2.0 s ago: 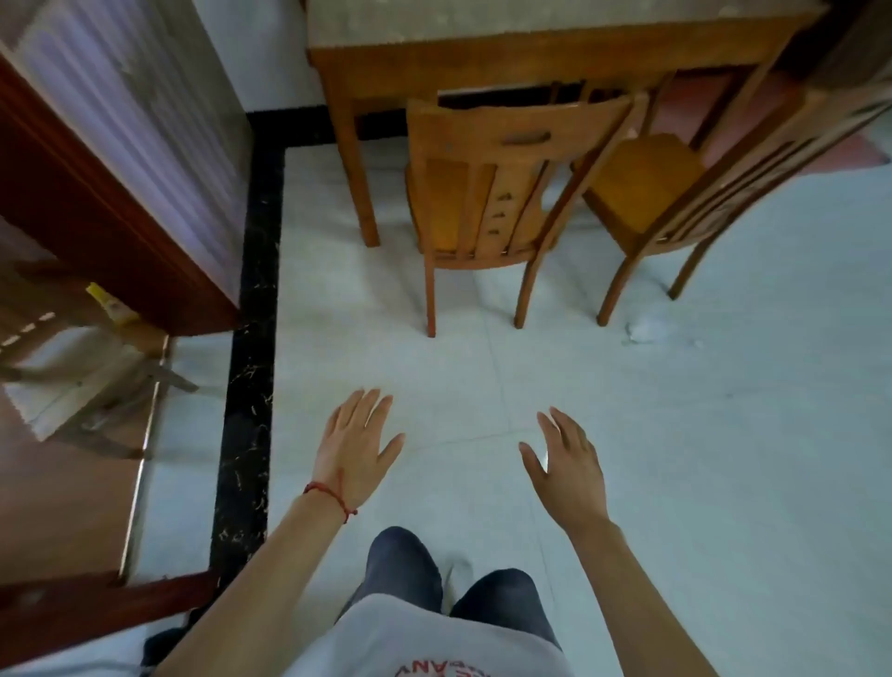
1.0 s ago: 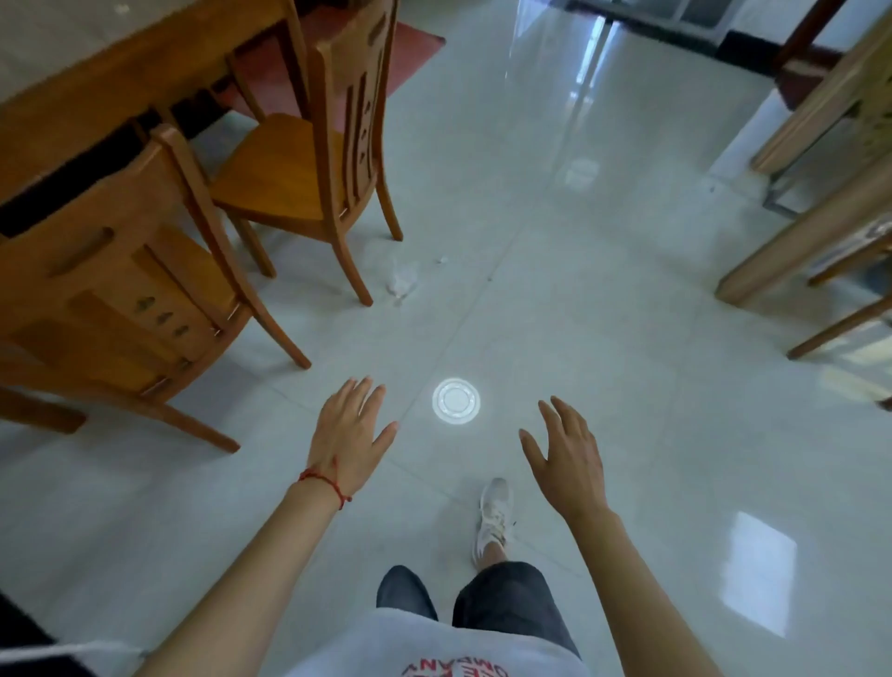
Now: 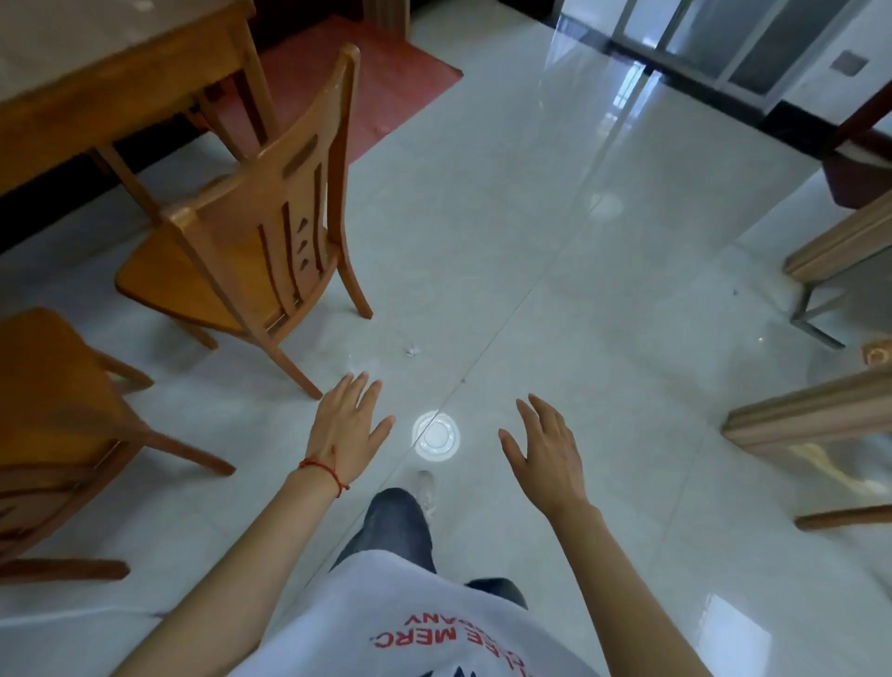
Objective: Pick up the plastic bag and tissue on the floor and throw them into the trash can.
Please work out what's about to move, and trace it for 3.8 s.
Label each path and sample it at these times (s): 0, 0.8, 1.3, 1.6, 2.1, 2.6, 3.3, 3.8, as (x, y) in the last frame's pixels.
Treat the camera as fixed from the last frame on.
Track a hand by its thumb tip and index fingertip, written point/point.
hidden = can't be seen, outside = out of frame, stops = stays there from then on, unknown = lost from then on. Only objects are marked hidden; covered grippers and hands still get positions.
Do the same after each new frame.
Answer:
left hand: (390, 414)/(373, 379) (377, 311)/(354, 327) (402, 319)/(370, 319) (394, 323)/(367, 321) (381, 357)/(361, 355) (371, 371)/(354, 371) (362, 373)/(346, 382) (364, 374)/(364, 378)
right hand: (503, 431)/(520, 402) (466, 278)/(469, 271) (466, 265)/(458, 251) (447, 283)/(441, 270) (426, 319)/(421, 308) (412, 343)/(407, 333) (415, 352)/(409, 342) (415, 352)/(410, 345)

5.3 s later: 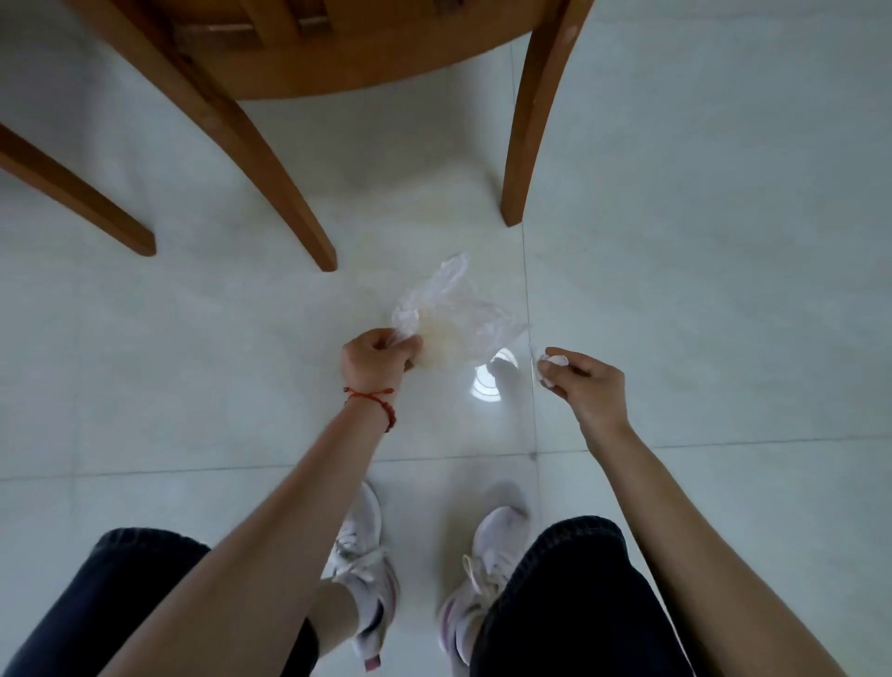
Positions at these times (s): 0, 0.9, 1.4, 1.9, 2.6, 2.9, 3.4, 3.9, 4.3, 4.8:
translucent plastic bag: (452, 324) (595, 333) hidden hidden hidden hidden hidden hidden hidden outside

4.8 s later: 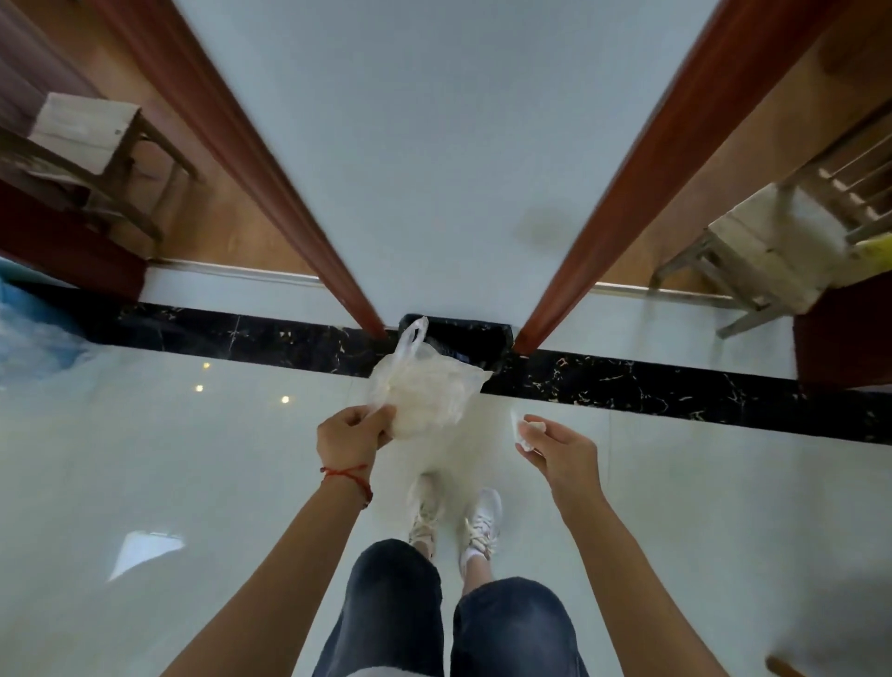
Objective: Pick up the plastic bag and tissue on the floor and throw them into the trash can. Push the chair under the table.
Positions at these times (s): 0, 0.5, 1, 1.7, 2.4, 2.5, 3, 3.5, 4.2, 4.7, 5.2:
translucent plastic bag: (425, 387) (434, 372) (459, 351) (481, 349) stops
crumpled white tissue: (527, 431) (524, 419) (528, 413) (492, 380) (459, 359) stops
left hand: (390, 407)/(387, 418) (408, 371)/(403, 385) (431, 343)/(430, 346) (425, 365)/(417, 349) (408, 360)/(400, 347) (409, 360)/(401, 347) (408, 358)/(396, 341) (433, 346)/(414, 320) (520, 378)/(519, 326) (678, 578)/(638, 501) outside
right hand: (520, 431)/(521, 418) (508, 393)/(509, 385) (508, 381)/(508, 375) (476, 360)/(477, 363) (466, 345)/(476, 335) (464, 354)/(475, 338) (494, 361)/(511, 346) (527, 347)/(545, 325) (637, 444)/(662, 430) outside outside

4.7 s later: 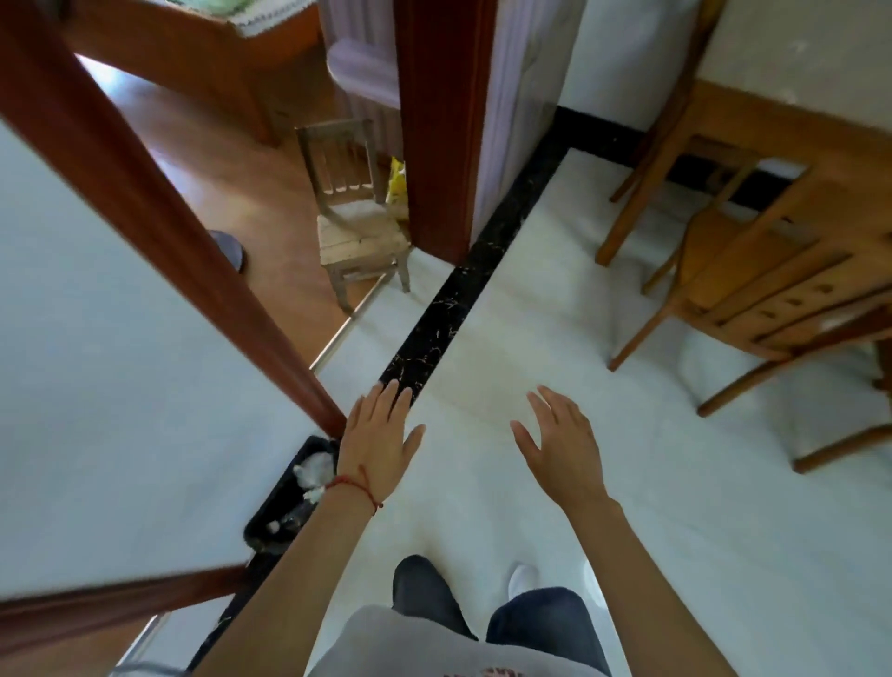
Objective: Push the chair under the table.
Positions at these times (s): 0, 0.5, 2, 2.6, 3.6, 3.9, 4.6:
wooden dining chair: (774, 293) (774, 293) (774, 293) (778, 282) (781, 271) (788, 256) (814, 218)
left hand: (421, 410)/(400, 409) (667, 445)/(654, 399) outside/(879, 233) outside/(885, 210) outside outside/(891, 173) outside
right hand: (516, 421)/(530, 404) (793, 508)/(791, 484) outside outside outside outside outside

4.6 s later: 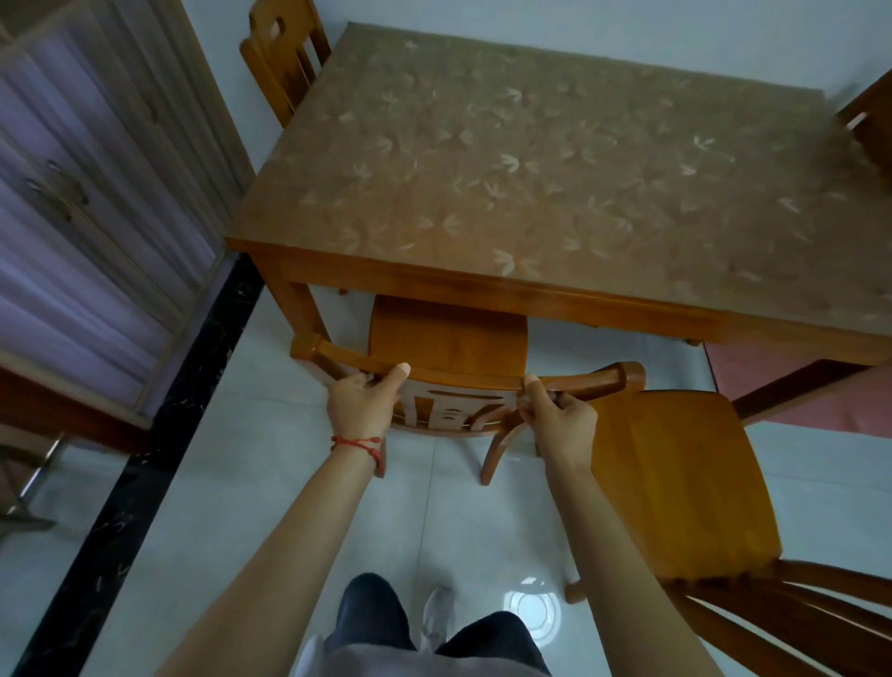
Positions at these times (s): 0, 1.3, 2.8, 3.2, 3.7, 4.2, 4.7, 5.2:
wooden dining chair: (449, 380) (444, 309) (516, 370) stops
left hand: (408, 360)/(402, 379) (398, 259)/(396, 265) (423, 452)/(400, 411) (402, 537)/(387, 481) outside/(461, 599) outside outside outside
right hand: (529, 375)/(525, 398) (501, 275)/(497, 294) (514, 468)/(537, 432) (508, 567)/(539, 529) outside outside outside outside

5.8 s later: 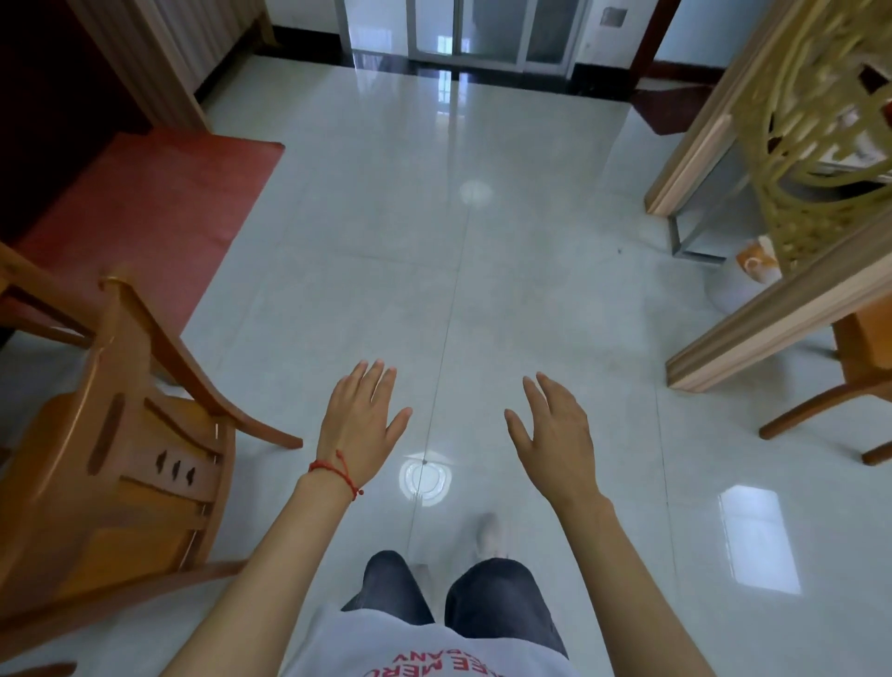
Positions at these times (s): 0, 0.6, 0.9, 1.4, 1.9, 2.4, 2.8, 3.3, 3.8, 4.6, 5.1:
wooden dining chair: (125, 468) (125, 468) (125, 468) (125, 468) (125, 468) (153, 474) (155, 476) (107, 484) (43, 481) outside outside
left hand: (404, 406)/(382, 386) (406, 299)/(376, 310) (354, 343)/(319, 354) (223, 429)/(169, 449) (109, 462)/(111, 482) (19, 479)/(71, 489) (3, 489)/(50, 498) outside outside outside outside
right hand: (511, 415)/(528, 387) (486, 264)/(488, 256) (405, 264)/(407, 270) (264, 345)/(257, 336) (151, 352)/(146, 345) (70, 347)/(110, 357) (62, 361)/(89, 370) outside/(29, 390) outside outside outside

